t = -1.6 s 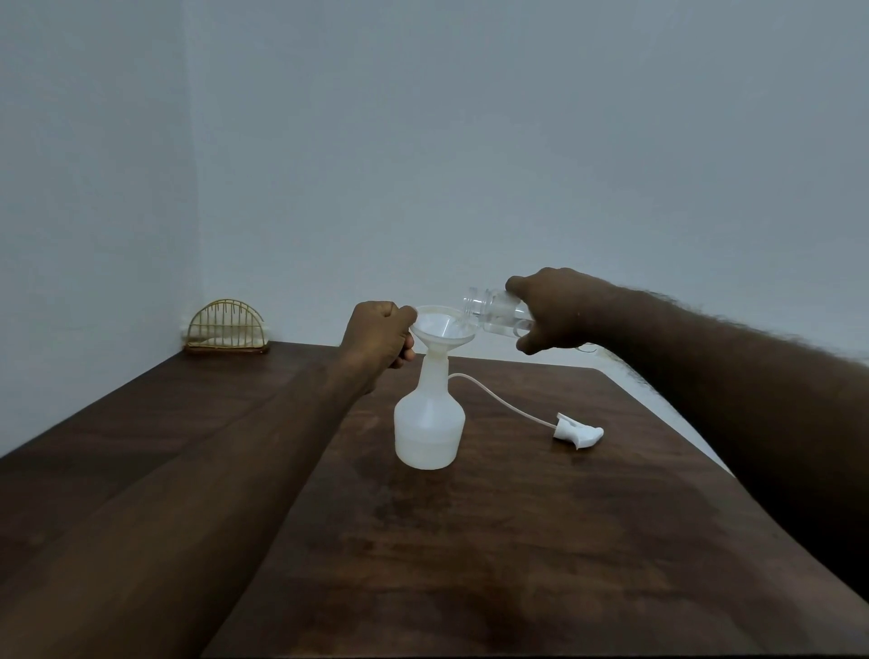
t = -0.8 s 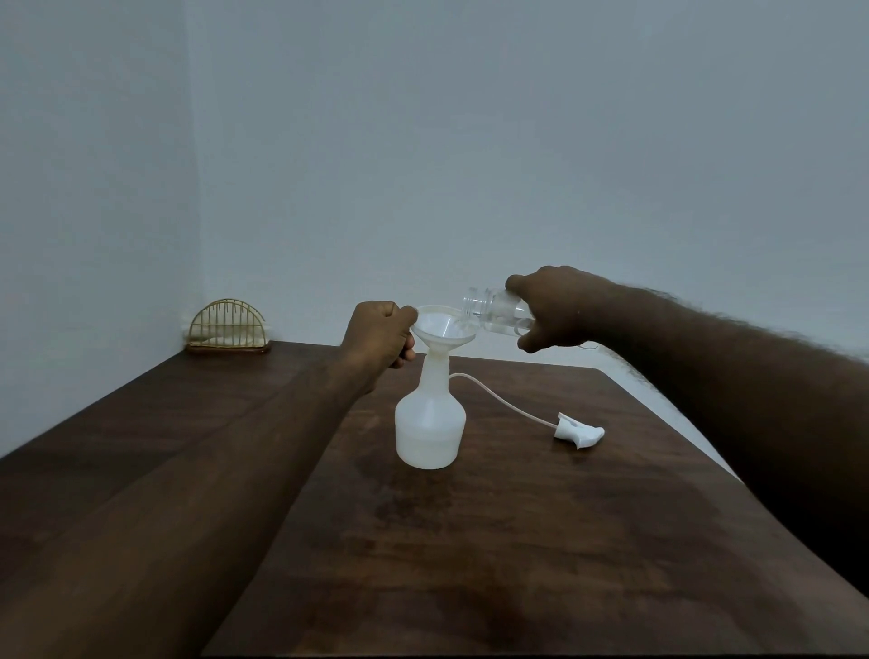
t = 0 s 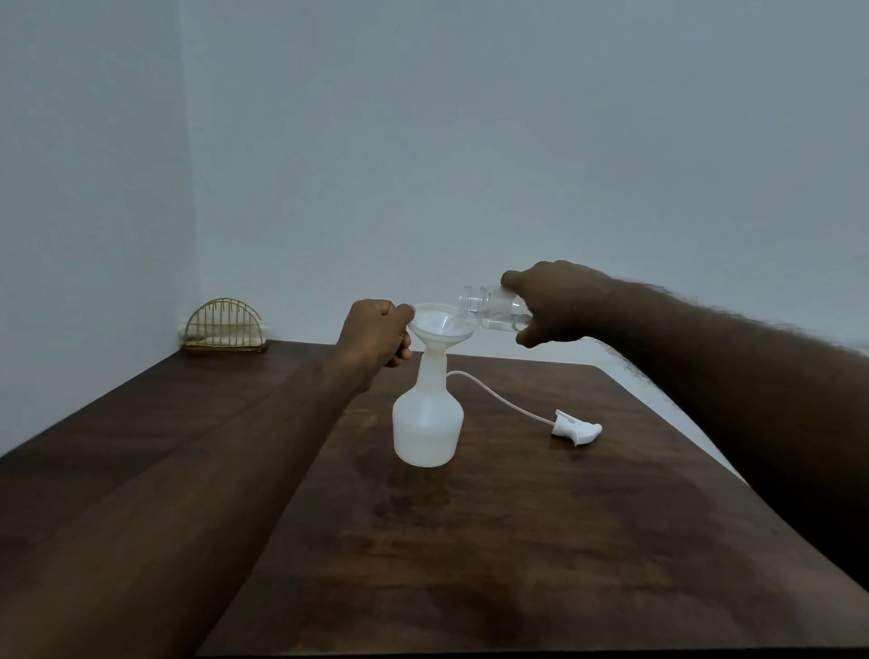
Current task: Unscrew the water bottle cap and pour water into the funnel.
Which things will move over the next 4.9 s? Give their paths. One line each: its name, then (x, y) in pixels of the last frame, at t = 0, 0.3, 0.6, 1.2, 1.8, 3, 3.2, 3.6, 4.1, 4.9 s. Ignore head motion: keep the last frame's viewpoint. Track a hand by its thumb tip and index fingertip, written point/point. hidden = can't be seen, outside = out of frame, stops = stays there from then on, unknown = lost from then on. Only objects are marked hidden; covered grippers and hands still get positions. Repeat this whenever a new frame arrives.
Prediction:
clear plastic water bottle: (550, 312) (549, 312) (550, 311) (548, 307) (547, 294) (514, 237) (513, 234) (515, 234) (527, 250) (539, 258)
right hand: (517, 330)/(508, 289) (517, 328)/(507, 286) (519, 326)/(507, 284) (522, 325)/(507, 281) (522, 314)/(501, 278) (507, 256)/(473, 249) (504, 252)/(469, 248) (507, 253)/(471, 249) (528, 266)/(483, 253) (536, 271)/(490, 255)

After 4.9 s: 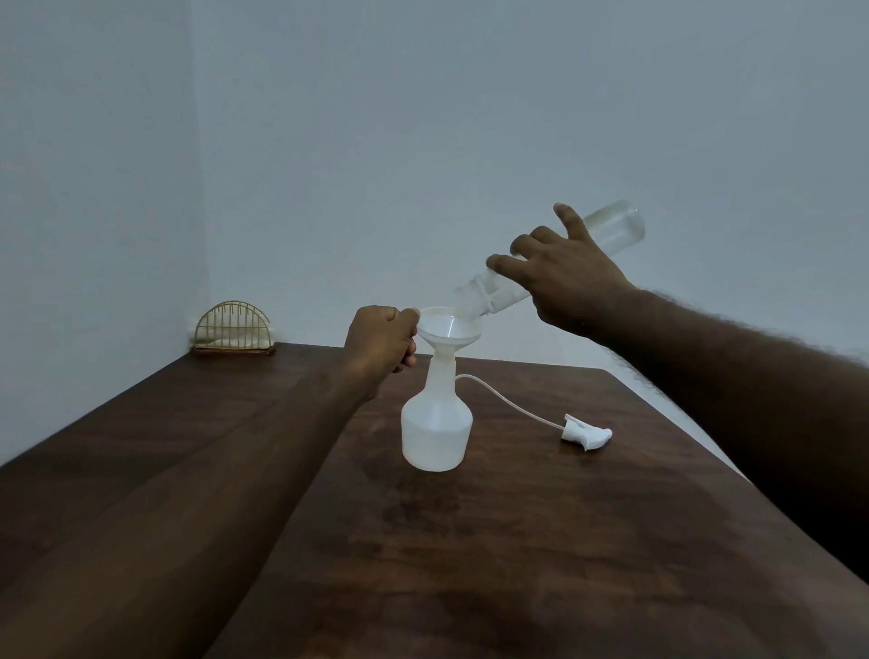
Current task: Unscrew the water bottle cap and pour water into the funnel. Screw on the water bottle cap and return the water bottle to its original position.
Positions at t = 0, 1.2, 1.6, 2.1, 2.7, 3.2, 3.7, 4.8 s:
clear plastic water bottle: (550, 261) (543, 263) (548, 272) (507, 348) (365, 409) (333, 398) stops
purple bottle cap: hidden hidden hidden hidden (299, 441) (302, 435) (269, 387) (341, 301)
left hand: (411, 312)/(411, 336) (411, 312)/(413, 337) (410, 314)/(412, 338) (389, 305)/(401, 349) (285, 401)/(274, 422) (316, 448)/(301, 419) (299, 370)/(281, 375) (377, 384)/(347, 349)
right hand: (547, 274)/(500, 258) (539, 283)/(495, 263) (545, 296)/(500, 269) (476, 341)/(512, 301) (338, 408)/(376, 368) (305, 402)/(346, 360) (339, 367)/(373, 353) (327, 308)/(326, 285)

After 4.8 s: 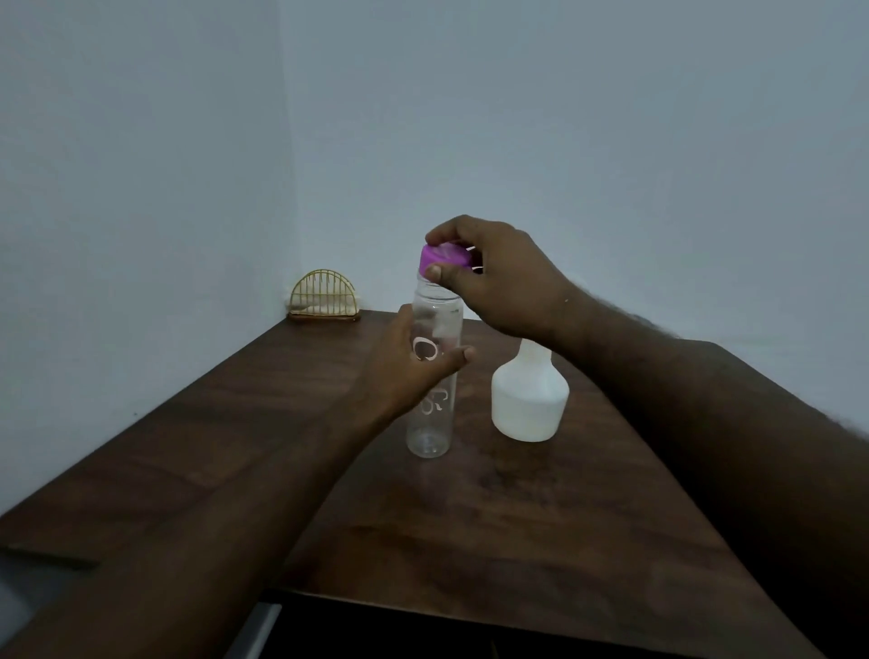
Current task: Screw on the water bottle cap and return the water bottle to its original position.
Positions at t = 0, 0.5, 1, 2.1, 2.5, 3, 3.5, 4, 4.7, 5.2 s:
purple bottle cap: (444, 260) (438, 271) (436, 273) (434, 263) (437, 269) (435, 270) (439, 278) (436, 280) stops
right hand: (428, 267)/(426, 244) (420, 273)/(420, 252) (428, 275)/(412, 268) (432, 282)/(405, 256) (406, 211)/(489, 238) (406, 272)/(430, 273) (429, 175)/(472, 224) (434, 223)/(459, 248) (408, 276)/(435, 264) (407, 271)/(438, 261)

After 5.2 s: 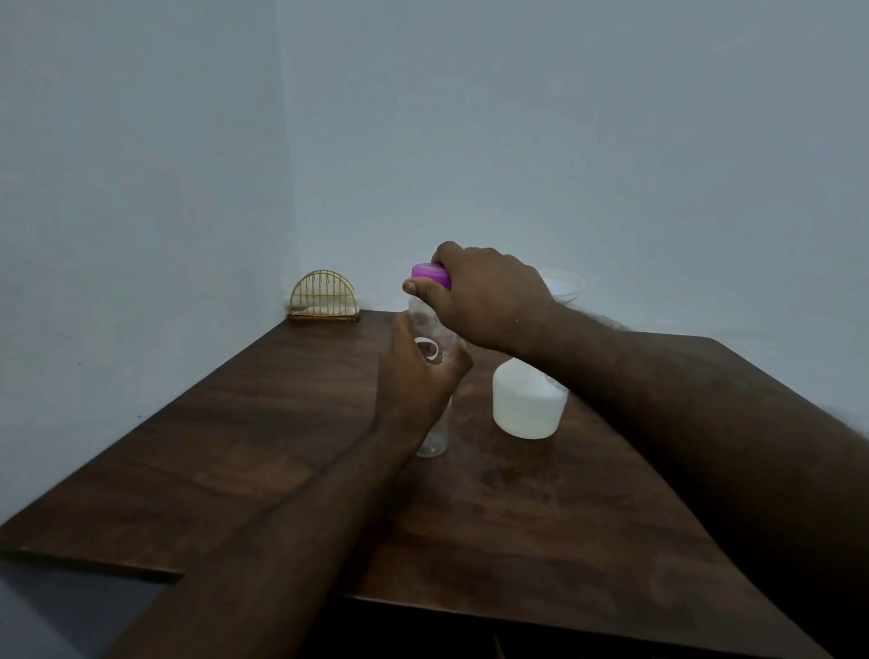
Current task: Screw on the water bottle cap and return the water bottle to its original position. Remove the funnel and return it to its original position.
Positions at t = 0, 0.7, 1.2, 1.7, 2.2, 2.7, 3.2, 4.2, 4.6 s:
clear plastic water bottle: (432, 360) (404, 337) (395, 291) (399, 273) stops
purple bottle cap: (430, 277) (408, 265) (398, 238) (399, 227) stops
left hand: (464, 343)/(433, 320) (425, 406)/(393, 354) (384, 350)/(379, 353) (381, 329)/(379, 339) (381, 323)/(377, 336) (388, 328)/(384, 332) (421, 379)/(419, 364) (538, 357)/(505, 338) (561, 356)/(537, 338)
right hand: (408, 272)/(438, 261) (380, 349)/(409, 329) (375, 313)/(402, 299) (380, 300)/(405, 290) (379, 300)/(413, 298) unknown

